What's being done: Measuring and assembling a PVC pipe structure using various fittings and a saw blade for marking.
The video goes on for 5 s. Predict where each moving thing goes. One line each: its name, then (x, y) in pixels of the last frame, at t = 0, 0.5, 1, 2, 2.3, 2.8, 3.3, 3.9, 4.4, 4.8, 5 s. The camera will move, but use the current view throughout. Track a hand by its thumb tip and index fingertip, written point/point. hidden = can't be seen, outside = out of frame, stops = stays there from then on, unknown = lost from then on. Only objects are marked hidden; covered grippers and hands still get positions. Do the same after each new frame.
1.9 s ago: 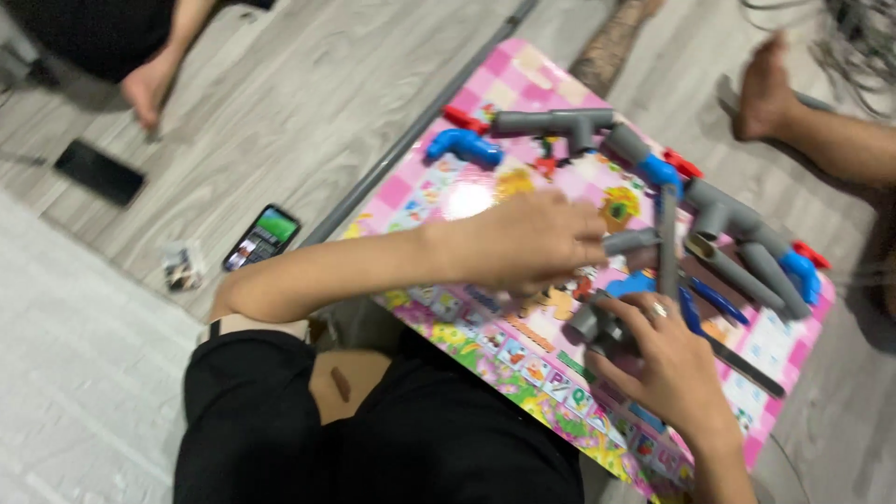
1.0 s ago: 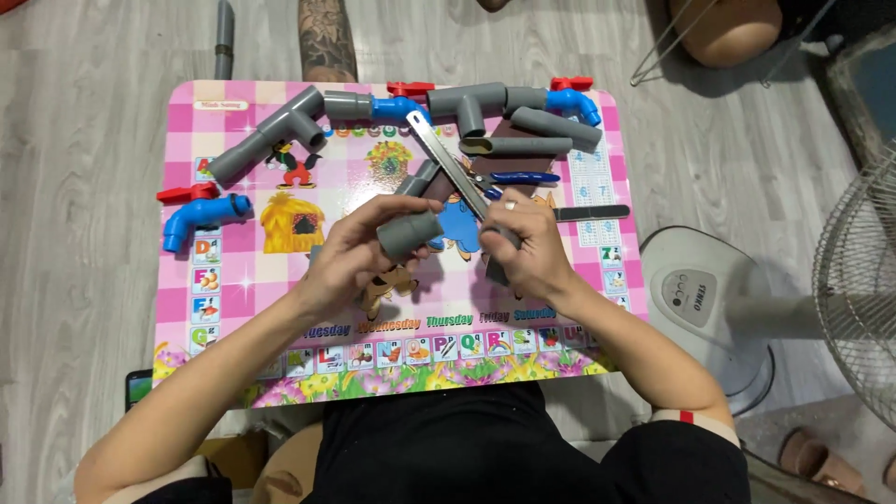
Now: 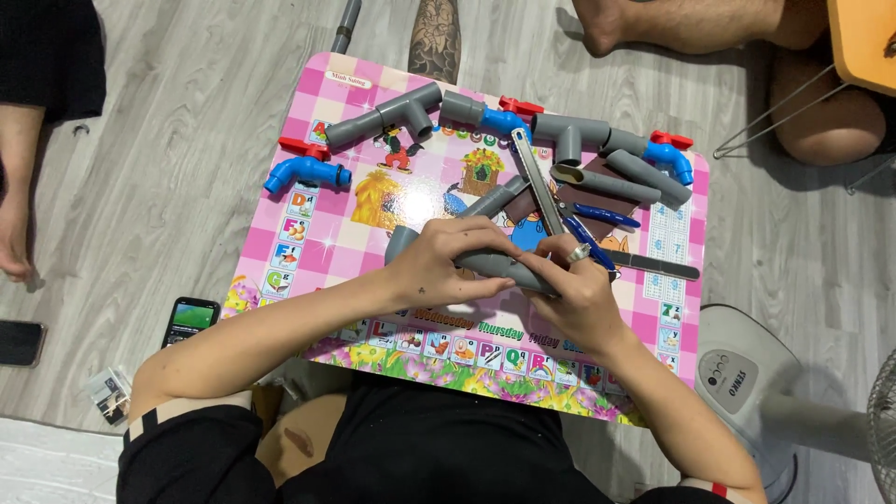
gray PVC tee fitting: (533, 276) (538, 274) (530, 254) (542, 242) (545, 244) (545, 243) (544, 241) (582, 245) (554, 244) (549, 254) (549, 255)
short gray PVC hex adapter: (484, 262) (487, 264) (482, 250) (481, 244) (480, 244) (479, 250) (482, 251) (496, 250) (496, 269) stops
left hand: (510, 282)/(519, 256) (502, 276)/(519, 263) (503, 268)/(511, 235) (505, 261)/(515, 234) (499, 256)/(513, 228) (504, 259)/(514, 232) (507, 270)/(513, 237) (514, 272)/(512, 213) (500, 291)/(519, 255) (508, 278)/(509, 244) (497, 244)/(497, 228)
right hand: (523, 271)/(518, 255) (515, 283)/(516, 254) (535, 258)/(514, 236) (538, 251)/(560, 202) (535, 249)/(561, 203) (546, 247)/(561, 206) (549, 247)/(561, 195) (570, 255)/(575, 215) (542, 248)/(555, 230) (540, 265)/(554, 241) (531, 261)/(544, 244)

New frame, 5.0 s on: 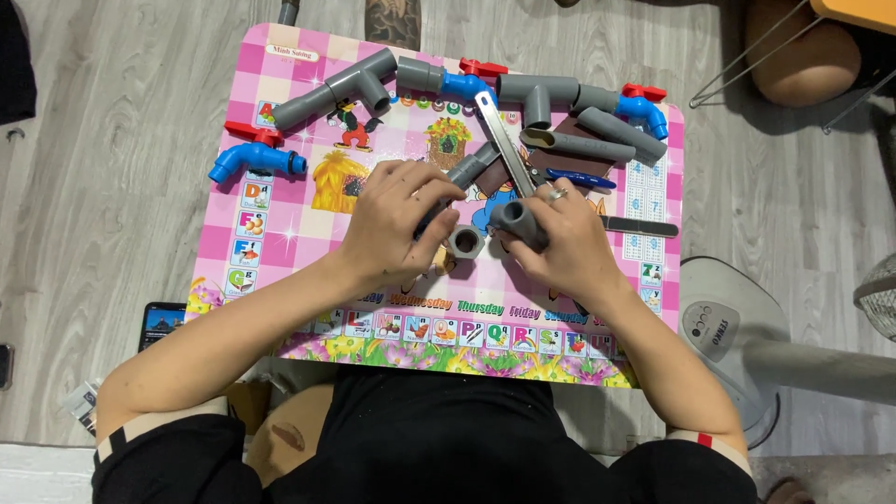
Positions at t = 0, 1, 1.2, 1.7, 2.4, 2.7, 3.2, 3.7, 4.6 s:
gray PVC tee fitting: (522, 224) (541, 217) (525, 231) (535, 232) (535, 228) (515, 245) (519, 237) (498, 217) (498, 217)
short gray PVC hex adapter: (465, 242) (465, 242) (465, 242) (465, 242) (451, 217) (463, 235) (461, 207) (399, 141) (451, 209)
blue-handled cutting pliers: (571, 178) (571, 178) (571, 178) (571, 178) (571, 178) (571, 178) (571, 178) (550, 189) (527, 225)
left hand: (463, 217)/(464, 200) (445, 201)/(444, 180) (442, 213)/(446, 177) (460, 203)/(463, 189) (454, 229)/(473, 203) (457, 244)/(491, 222) (462, 217)/(480, 183) (416, 165)/(431, 129) (461, 217)/(462, 182)
right hand: (504, 232)/(516, 213) (516, 221)/(525, 196) (510, 242)/(510, 206) (509, 236)/(533, 213) (509, 228)/(514, 203) (508, 242)/(498, 219) (508, 244)/(506, 213) (555, 202)/(547, 185) (521, 236)/(518, 187)

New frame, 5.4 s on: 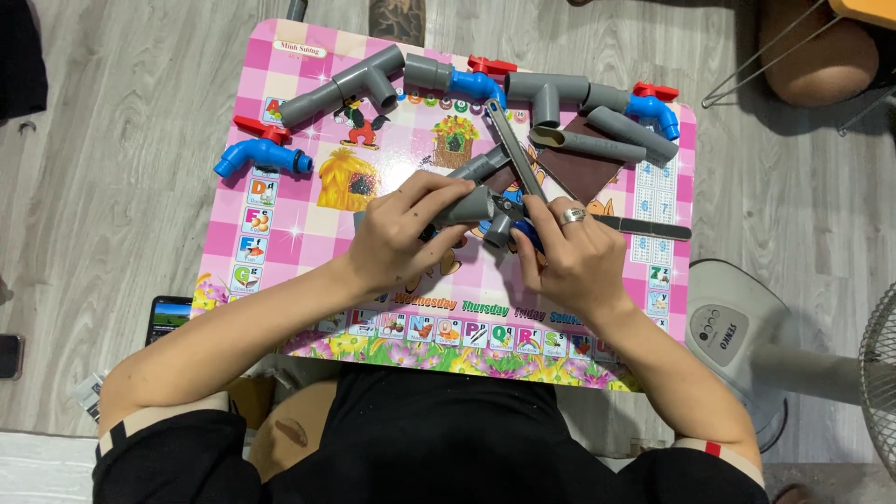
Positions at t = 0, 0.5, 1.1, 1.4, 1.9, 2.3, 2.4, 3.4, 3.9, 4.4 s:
short gray PVC hex adapter: (463, 207) (458, 204) (466, 214) (472, 215) (467, 219) (469, 214) (473, 219) (467, 220) (465, 234) (465, 233)
blue-handled cutting pliers: (526, 224) (531, 233) (536, 237) (540, 239) (529, 245) (531, 244) (531, 242) (529, 240) (522, 245) (520, 242)
left hand: (467, 221)/(470, 190) (465, 207)/(472, 172) (469, 215)/(468, 190) (476, 219)/(472, 195) (476, 221)/(479, 200) (467, 222)/(482, 203) (471, 224)/(484, 210) (478, 226)/(473, 207) (472, 246)/(460, 235) (478, 248)/(458, 237)
right hand: (517, 227)/(530, 198) (523, 234)/(531, 194) (517, 240)/(526, 191) (519, 239)/(531, 190) (515, 240)/(526, 209) (516, 241)/(522, 219) (516, 238)/(519, 215) (513, 238)/(521, 197) (505, 239)/(509, 198) (514, 251)/(514, 212)

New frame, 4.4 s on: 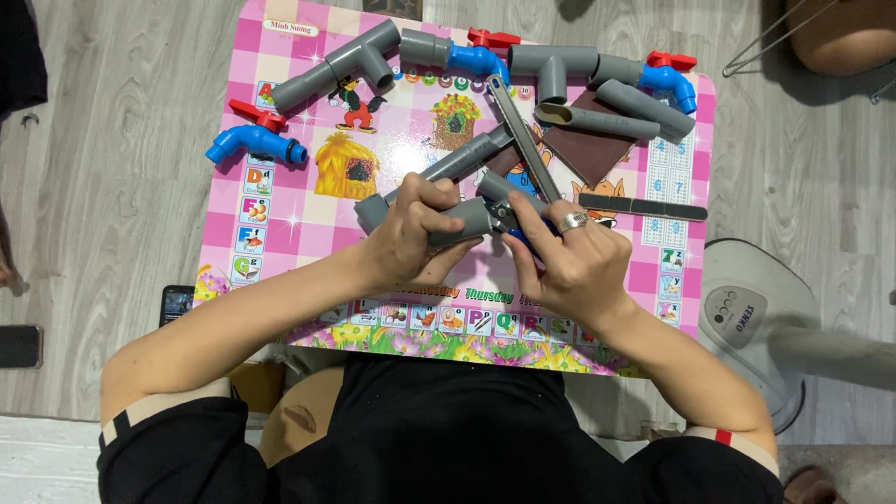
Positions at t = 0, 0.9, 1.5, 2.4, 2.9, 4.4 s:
short gray PVC hex adapter: (462, 220) (471, 207) (469, 216) (467, 204) (464, 207) (469, 202)
left hand: (476, 235)/(454, 224) (481, 221)/(481, 180) (486, 234)/(485, 193) (482, 217)/(479, 177) (475, 221)/(466, 194) (477, 216)/(476, 179)
right hand: (513, 237)/(513, 195) (510, 225)/(519, 170) (510, 233)/(512, 187) (513, 222)/(514, 171) (507, 221)/(503, 176) (508, 211)/(509, 164)

